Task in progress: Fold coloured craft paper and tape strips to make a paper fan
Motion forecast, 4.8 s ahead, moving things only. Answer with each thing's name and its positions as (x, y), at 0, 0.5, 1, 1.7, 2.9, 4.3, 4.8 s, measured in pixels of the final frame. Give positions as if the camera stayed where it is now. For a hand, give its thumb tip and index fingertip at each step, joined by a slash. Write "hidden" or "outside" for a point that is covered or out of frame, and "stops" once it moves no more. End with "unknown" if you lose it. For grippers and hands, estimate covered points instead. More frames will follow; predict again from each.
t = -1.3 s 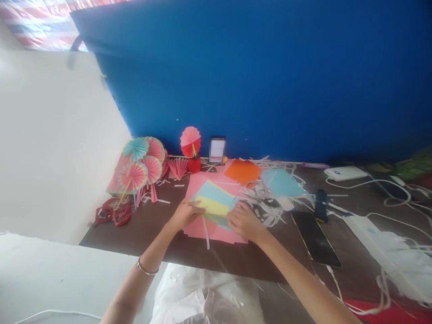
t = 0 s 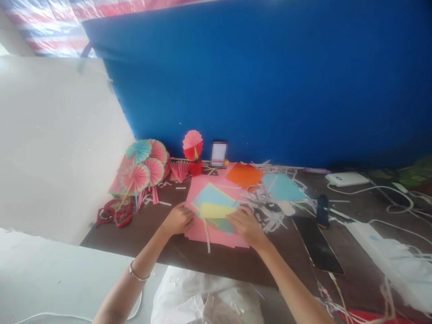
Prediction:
yellow paper sheet: (217, 212) (213, 212) (212, 211) (213, 211) (214, 212) (215, 218) (218, 221)
left hand: (190, 217)/(190, 220) (206, 228)/(207, 226) (202, 222)/(203, 222) (203, 219)/(197, 216) (204, 227)/(210, 225) (199, 213)/(203, 214) (213, 219)/(213, 220)
right hand: (235, 217)/(226, 218) (222, 226)/(220, 230) (222, 223)/(223, 228) (223, 219)/(225, 222) (231, 235)/(227, 225) (241, 226)/(240, 232) (225, 220)/(221, 222)

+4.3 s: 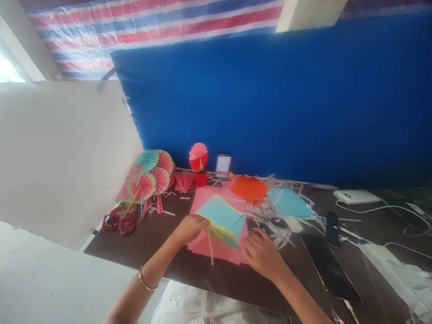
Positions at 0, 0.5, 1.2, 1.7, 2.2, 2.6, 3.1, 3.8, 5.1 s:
yellow paper sheet: (219, 230) (222, 233) (229, 230) (232, 224) (219, 222) (215, 221) (206, 224) (210, 223) (210, 225)
left hand: (203, 224)/(207, 226) (217, 231)/(217, 232) (212, 234)/(211, 234) (204, 218)/(210, 227) (211, 222)/(215, 218) (203, 221)/(209, 218) (193, 232)/(194, 228) (196, 240)/(203, 238) (199, 245)/(205, 245)
right hand: (246, 240)/(245, 247) (229, 233)/(225, 235) (246, 236)/(235, 233) (255, 238)/(243, 231) (232, 240)/(226, 234) (229, 237)/(227, 239) (221, 240)/(221, 239) (224, 241)/(225, 246) (223, 235)/(224, 238)

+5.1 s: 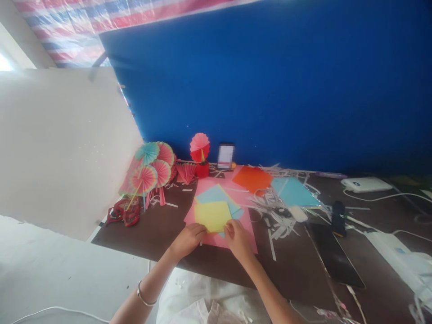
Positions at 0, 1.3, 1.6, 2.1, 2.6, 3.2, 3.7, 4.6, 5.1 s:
yellow paper sheet: (213, 216) (224, 235) (223, 241) (218, 240) (216, 233) stops
left hand: (202, 235)/(209, 235) (223, 207)/(226, 209) (224, 209)/(227, 212) (224, 212)/(228, 216) (221, 208)/(220, 214) (219, 205)/(220, 210) stops
right hand: (226, 226)/(227, 228) (230, 217)/(228, 217) (231, 214)/(228, 217) (228, 212)/(227, 213) (227, 207)/(225, 209) stops

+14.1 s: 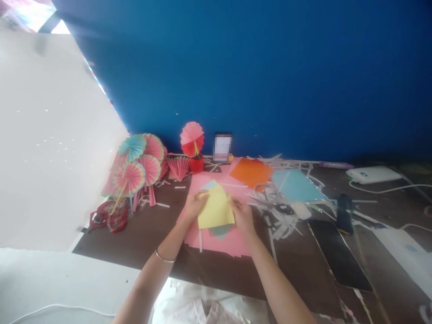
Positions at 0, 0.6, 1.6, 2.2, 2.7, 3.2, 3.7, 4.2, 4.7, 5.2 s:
yellow paper sheet: (215, 208) (215, 207) (215, 200) (216, 201) (214, 200) (215, 201) (214, 200) (212, 199) stops
narrow yellow paper strip: hidden hidden (231, 194) (232, 189) (230, 206) (233, 207) (234, 207) (229, 207) (222, 208) (224, 208)

